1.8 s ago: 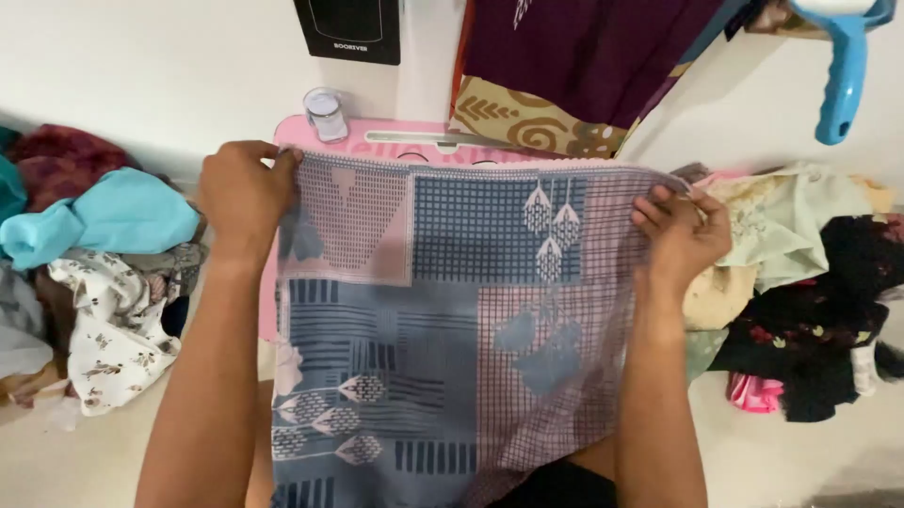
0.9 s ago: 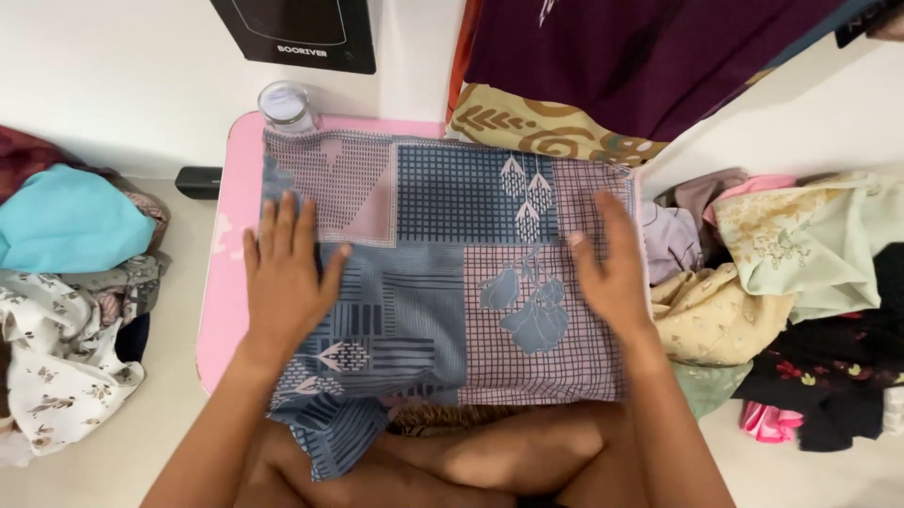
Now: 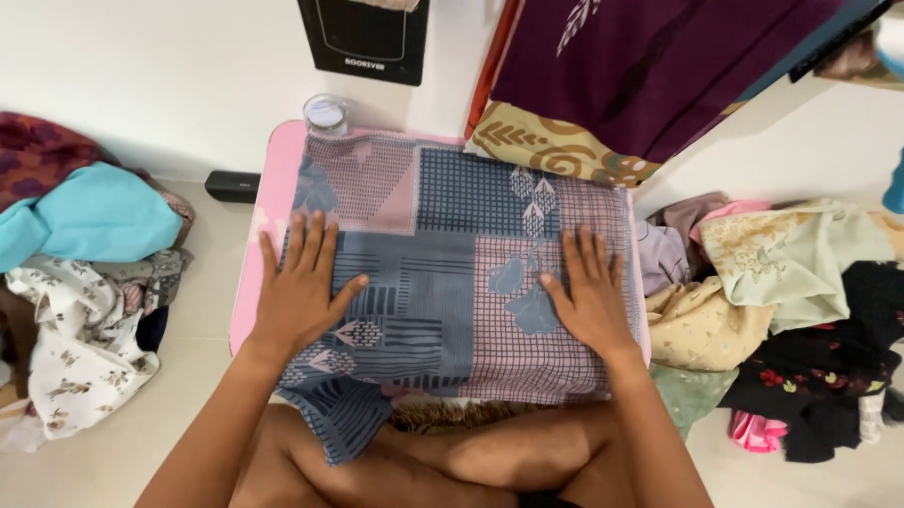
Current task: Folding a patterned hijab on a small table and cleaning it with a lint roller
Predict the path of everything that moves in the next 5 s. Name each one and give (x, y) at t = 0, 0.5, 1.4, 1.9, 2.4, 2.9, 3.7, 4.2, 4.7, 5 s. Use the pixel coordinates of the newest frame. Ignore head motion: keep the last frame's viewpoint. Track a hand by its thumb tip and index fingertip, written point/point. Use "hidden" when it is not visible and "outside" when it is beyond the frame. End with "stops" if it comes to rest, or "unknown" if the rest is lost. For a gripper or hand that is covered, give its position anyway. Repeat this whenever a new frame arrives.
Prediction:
left hand: (367, 278)/(332, 226) (371, 255)/(343, 205) (373, 301)/(356, 245) (366, 329)/(350, 274) (390, 345)/(373, 290) (385, 331)/(377, 287) (391, 330)/(379, 284) (391, 329)/(379, 284) (555, 307)/(526, 267) (569, 285)/(555, 276)
right hand: (545, 274)/(567, 232) (539, 249)/(558, 211) (544, 285)/(557, 244) (576, 340)/(589, 282) (633, 330)/(624, 326) (650, 315)/(649, 320) (618, 375)/(628, 333) (624, 367)/(634, 339) (627, 356)/(634, 339) (619, 348)/(626, 335)

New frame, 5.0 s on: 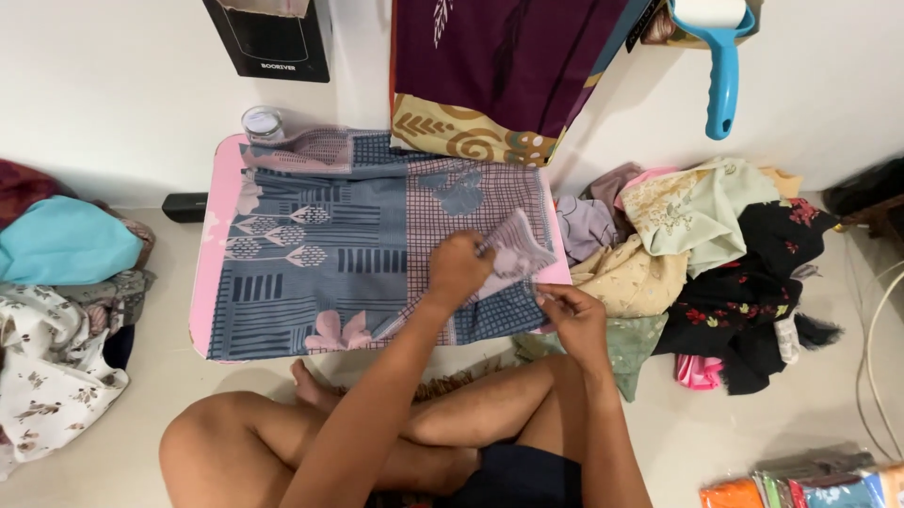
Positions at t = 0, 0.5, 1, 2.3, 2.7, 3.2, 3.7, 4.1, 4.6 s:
left hand: (492, 252)/(482, 248) (393, 223)/(391, 232) (394, 223)/(394, 228) (437, 236)/(435, 233) (559, 378)/(562, 345) (303, 300)/(278, 269) (311, 294)/(280, 261) (345, 274)/(312, 241) (349, 258)/(316, 226)
right hand: (539, 300)/(542, 287) (557, 320)/(562, 303) (517, 317)/(518, 285) (563, 337)/(585, 312) (600, 315)/(601, 306) (533, 353)/(529, 319) (528, 319)/(527, 308) (420, 269)/(436, 239) (499, 241)/(519, 214)

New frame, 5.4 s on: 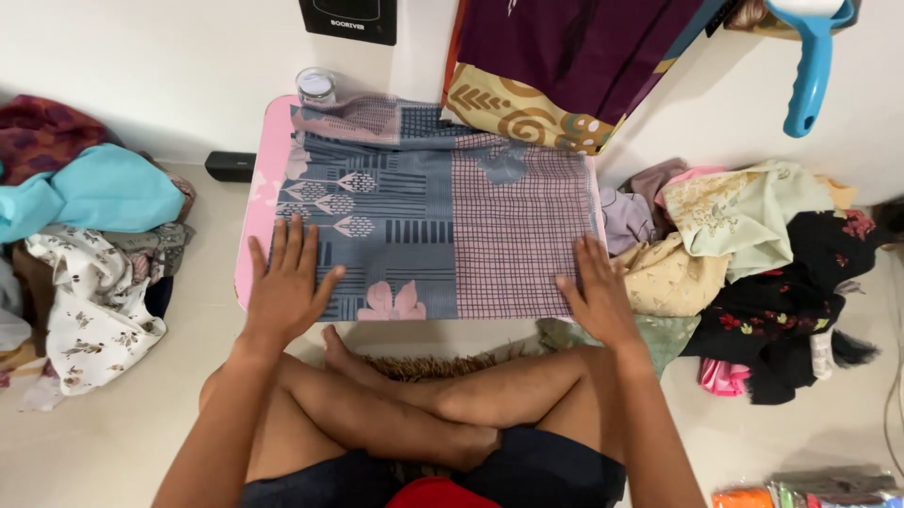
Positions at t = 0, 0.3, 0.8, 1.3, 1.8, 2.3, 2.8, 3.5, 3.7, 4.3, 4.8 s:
blue and pink patterned hijab: (435, 216) (440, 220) (446, 250) (448, 308) (440, 313) (435, 280) (435, 274) (436, 280) (433, 278) (428, 253) (425, 252)
left hand: (343, 270)/(313, 230) (313, 323)/(320, 274) (279, 371)/(304, 324) (235, 476)/(270, 427) (191, 386)/(204, 381) (286, 217)/(287, 222) (290, 203)/(269, 183) (296, 237)/(278, 205) (295, 236)/(279, 205) (288, 202)/(271, 172) (346, 252)/(315, 225)
right hand: (558, 278)/(578, 241) (571, 322)/(565, 283) (607, 358)/(590, 320) (661, 434)/(640, 406) (701, 378)/(696, 360) (582, 226)/(584, 231) (598, 219)/(605, 207) (604, 279)/(606, 286) (602, 310)/(605, 319) (562, 239)/(573, 215) (581, 310)/(584, 318)

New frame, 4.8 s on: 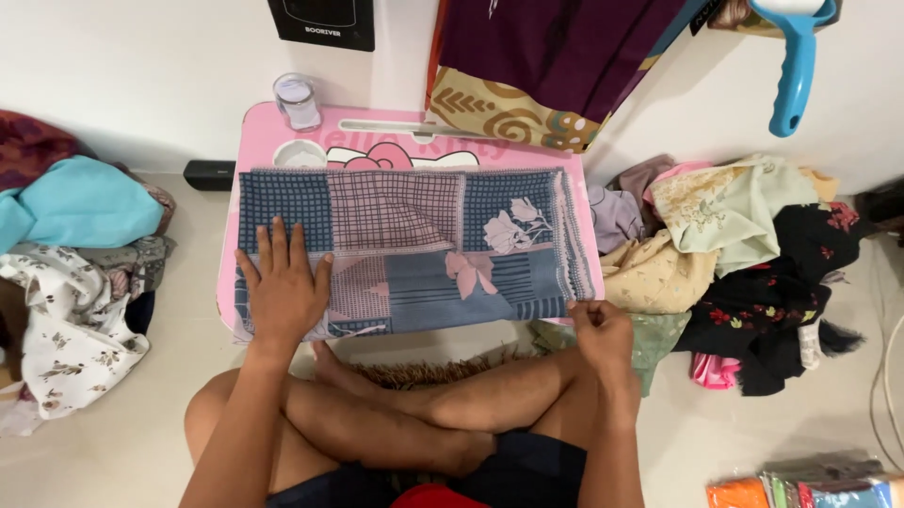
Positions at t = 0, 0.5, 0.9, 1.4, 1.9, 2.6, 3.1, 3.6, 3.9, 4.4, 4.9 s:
left hand: (330, 256)/(297, 229) (332, 257)/(298, 231) (331, 257)/(298, 231) (331, 254)/(299, 229) (333, 256)/(300, 230) (334, 254)/(297, 228) (367, 274)/(335, 238) (409, 347)/(402, 272) (394, 327)/(407, 283) (394, 322)/(406, 281) (394, 319)/(406, 281)
right hand: (572, 306)/(575, 313) (603, 300)/(601, 302) (570, 254)/(575, 254) (578, 212)/(587, 216) (569, 163)/(569, 145) (525, 209)/(543, 175) (468, 301)/(486, 254) (537, 320)/(532, 284) (556, 306)/(545, 282) (612, 257)/(602, 245) (563, 277)/(568, 279)

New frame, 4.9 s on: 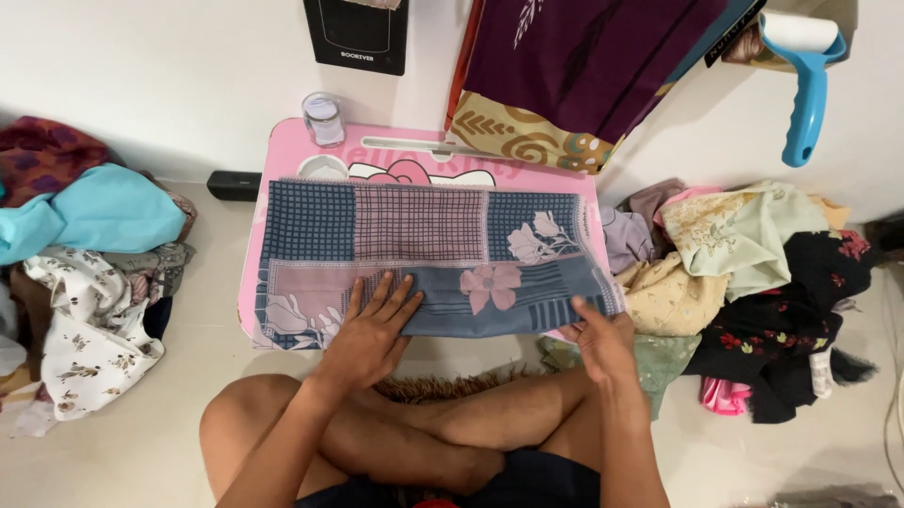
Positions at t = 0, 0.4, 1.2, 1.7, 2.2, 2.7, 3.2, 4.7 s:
left hand: (407, 331)/(420, 294) (407, 333)/(420, 294) (406, 335)/(424, 295) (428, 337)/(447, 293) (380, 277)/(386, 235) (350, 217)/(347, 204) (310, 210)/(304, 189) (288, 187)/(281, 168)
right hand: (575, 295)/(579, 297) (590, 314)/(621, 289) (581, 333)/(564, 306) (620, 318)/(610, 302) (591, 287)/(582, 255) (508, 236)/(509, 224) (522, 231)/(523, 207) (572, 211)/(584, 196)

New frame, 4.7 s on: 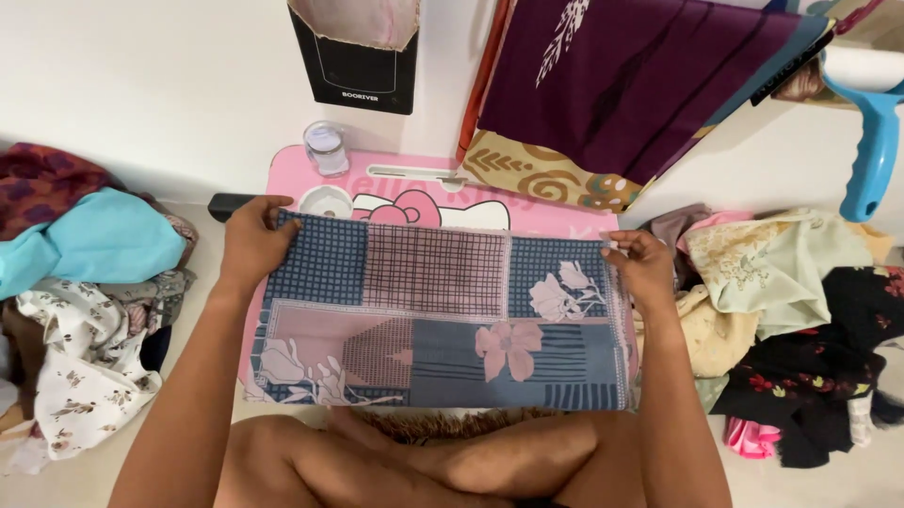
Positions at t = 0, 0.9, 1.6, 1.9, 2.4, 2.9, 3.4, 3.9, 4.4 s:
blue and pink patterned hijab: (441, 313) (440, 310) (451, 260) (458, 212) (439, 276) (438, 289) stops
left hand: (295, 228)/(289, 207) (296, 233)/(295, 202) (239, 189)/(241, 172) (182, 270)/(182, 235) (257, 368)/(260, 360) (431, 322)/(405, 278) stops
right hand: (599, 251)/(612, 235) (586, 262)/(589, 228) (668, 231)/(670, 216) (716, 303)/(728, 292) (615, 374)/(607, 371) (502, 324)/(505, 291) (597, 273)/(617, 272) (458, 308)/(477, 264) (557, 276)/(587, 248)

